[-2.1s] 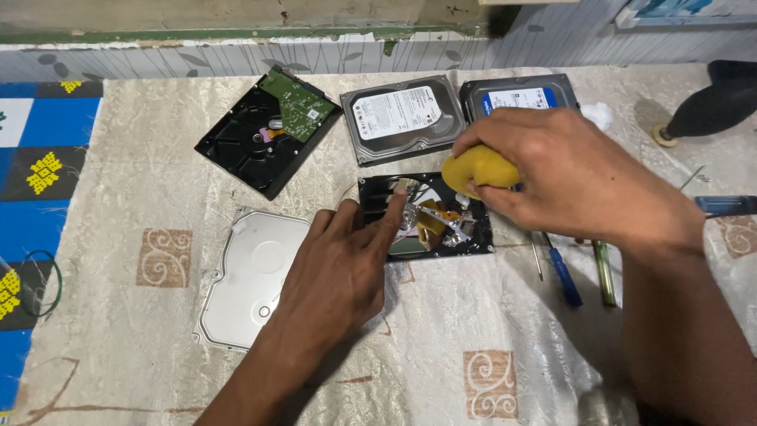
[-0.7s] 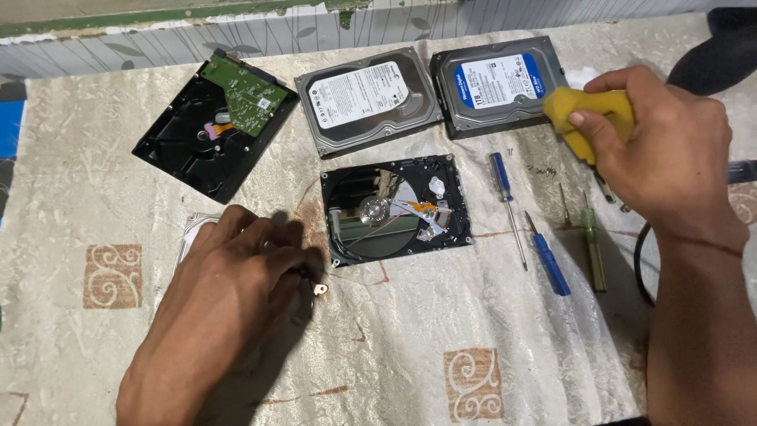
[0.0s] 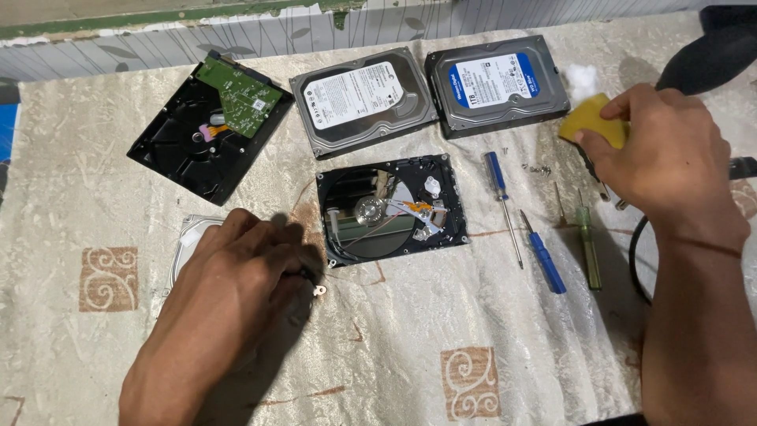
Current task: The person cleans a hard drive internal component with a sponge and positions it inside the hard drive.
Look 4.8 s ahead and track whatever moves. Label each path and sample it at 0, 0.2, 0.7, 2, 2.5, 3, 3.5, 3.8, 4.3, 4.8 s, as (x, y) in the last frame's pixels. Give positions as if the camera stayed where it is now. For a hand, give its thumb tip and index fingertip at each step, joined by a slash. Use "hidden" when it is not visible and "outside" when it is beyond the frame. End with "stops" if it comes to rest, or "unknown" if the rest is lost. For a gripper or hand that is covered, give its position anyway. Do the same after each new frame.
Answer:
yellow sponge: (594, 124) (587, 138) (593, 145) stops
curved metal magnet bracket: (311, 284) (312, 286) (333, 281) (315, 299) (328, 295) (379, 264) (403, 265) (413, 271) (411, 274) (407, 274)
left hand: (301, 280)/(313, 277) (297, 281)/(314, 277) (333, 262)/(312, 231) (304, 288)/(304, 284) (305, 289)/(300, 277) (359, 254)/(355, 238) (378, 269)/(372, 263) (360, 264)/(368, 227) (374, 274)/(362, 235) (384, 289)/(383, 239)
right hand: (583, 136)/(614, 111) (587, 111)/(614, 87) (432, 261)/(420, 155) (425, 211)/(427, 159) (405, 259)/(393, 219) (403, 291)/(374, 254) (435, 227)/(422, 229) (436, 223)/(418, 235) (433, 236)/(425, 240) (422, 242)/(426, 243)

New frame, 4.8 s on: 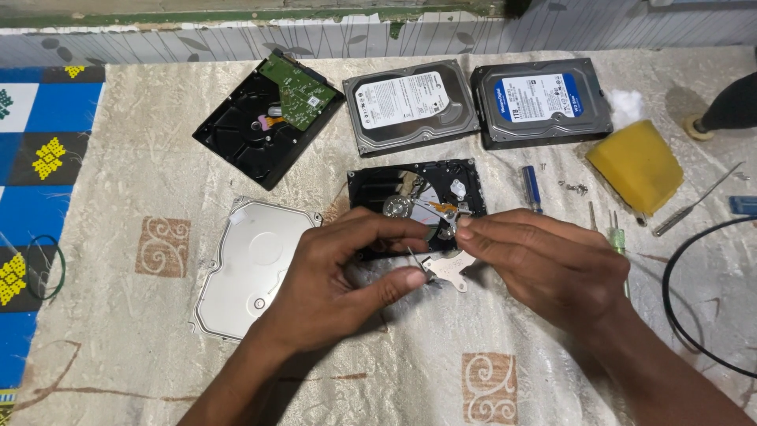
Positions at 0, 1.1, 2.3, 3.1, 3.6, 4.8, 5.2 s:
yellow sponge: (635, 166) (635, 166) (635, 166) (635, 166) (632, 163) (460, 237) (469, 255)
curved metal magnet bracket: (446, 269) (431, 245) (428, 259) (413, 267) (407, 245) (427, 274) (424, 250)
left hand: (425, 278)/(427, 233) (430, 269)/(425, 223) (412, 303)/(439, 226) (439, 292)/(441, 262) (421, 263)/(426, 245) (435, 267)/(448, 261) (432, 274)/(419, 307)
right hand: (460, 242)/(466, 241) (454, 259)/(449, 264) (455, 265)/(451, 278) (443, 286)/(440, 289) (609, 153)/(691, 90) (466, 265)/(456, 222) (468, 269)/(452, 242)

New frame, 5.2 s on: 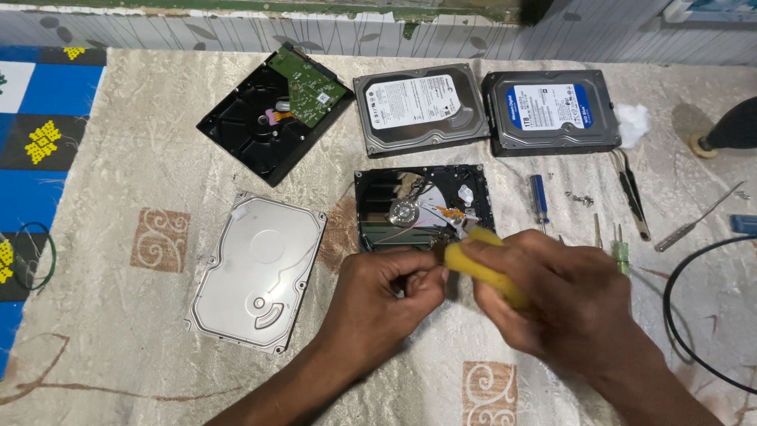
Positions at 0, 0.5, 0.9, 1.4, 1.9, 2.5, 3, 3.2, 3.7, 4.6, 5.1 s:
yellow sponge: (483, 263) (482, 261) (506, 248) (475, 261) (485, 268) (487, 282) (529, 269) (532, 266) (538, 275) (461, 267) (444, 282)
curved metal magnet bracket: (438, 256) (437, 258) (439, 250) (434, 248) (416, 239) (425, 254) (458, 256) (460, 256) (471, 274) (424, 288) (421, 270)
left hand: (443, 280)/(431, 313) (435, 279)/(435, 304) (435, 276)/(445, 289) (438, 275)/(452, 285) (439, 267)/(430, 253) (451, 276)/(433, 264) (447, 281)/(454, 236) (438, 272)/(450, 239) (447, 280)/(458, 261) (425, 260)/(430, 263) (414, 251)/(420, 252)
right hand: (480, 276)/(469, 249) (488, 264)/(477, 247) (506, 254)/(501, 242) (479, 273)/(471, 248) (460, 280)/(465, 240) (446, 279)/(457, 278) (482, 271)/(491, 274) (486, 272)/(492, 272) (498, 283)/(503, 290) (456, 278)/(460, 259) (442, 297)/(431, 274)

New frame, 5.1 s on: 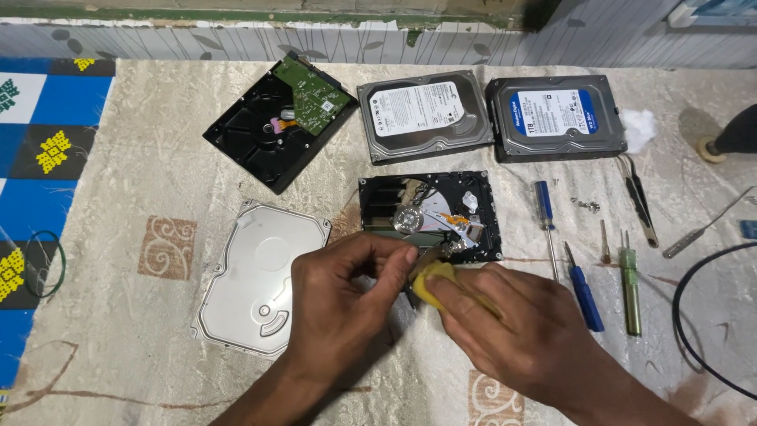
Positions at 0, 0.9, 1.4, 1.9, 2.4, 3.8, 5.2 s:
yellow sponge: (440, 284) (463, 279) (483, 282) (486, 306) (519, 265) (669, 163) (688, 210)
curved metal magnet bracket: (419, 272) (421, 274) (434, 279) (423, 270) (426, 273) (408, 267) (465, 290)
left hand: (411, 253)/(417, 255) (418, 261)/(424, 262) (429, 266)/(432, 265) (440, 288)/(438, 258) (432, 286)/(430, 284) (412, 275)/(403, 254) (444, 293)/(466, 281)
right hand: (440, 300)/(429, 276) (460, 274)/(443, 261) (446, 286)/(463, 260) (452, 294)/(449, 280) (500, 276)/(535, 219) (679, 137)/(692, 100) (484, 287)/(472, 268)

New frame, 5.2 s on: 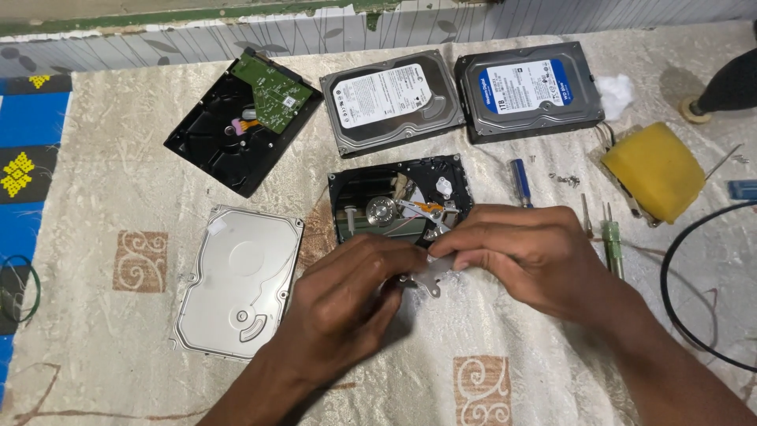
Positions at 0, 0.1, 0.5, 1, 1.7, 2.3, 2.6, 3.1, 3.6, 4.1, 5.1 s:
curved metal magnet bracket: (426, 272) (433, 264) (445, 255) (439, 247) (444, 236) (452, 231) (471, 211) (462, 221) (458, 221) (458, 220) (462, 213)
left hand: (403, 277)/(421, 263) (414, 283)/(425, 243) (426, 279)/(432, 247) (426, 267)/(434, 239) (429, 260)/(426, 234) (414, 253)/(417, 223) (407, 251)/(412, 219) (406, 253)/(413, 217) (445, 260)/(437, 215) (454, 247)/(437, 229) (460, 247)/(440, 222)
right hand: (450, 267)/(434, 249) (458, 251)/(445, 238) (469, 233)/(450, 229) (455, 283)/(435, 215) (447, 269)/(445, 205) (459, 263)/(454, 200) (488, 239)/(473, 182) (474, 249)/(459, 196) (469, 248)/(458, 196) (466, 250)/(454, 198) (468, 248)/(462, 189)

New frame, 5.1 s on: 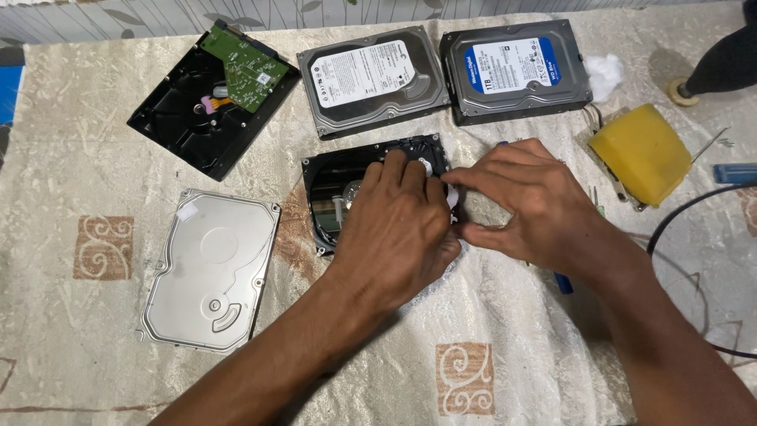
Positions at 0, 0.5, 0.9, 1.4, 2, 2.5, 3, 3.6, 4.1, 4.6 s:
curved metal magnet bracket: (451, 199) (440, 194) (436, 194) (431, 196) (434, 199) (434, 204) stops
left hand: (449, 234)/(428, 208) (415, 219)/(428, 193) (400, 217)/(431, 203) (419, 212)/(420, 202) (420, 203)/(413, 227) (421, 208)/(419, 219) (412, 214)/(419, 218) (414, 206)/(416, 209) (414, 202)/(408, 206) (413, 205)/(405, 213)
right hand: (457, 235)/(450, 174) (448, 222)/(444, 162) (446, 223)/(439, 165) (440, 224)/(432, 166) (447, 204)/(429, 169) (444, 194)/(433, 176) stops

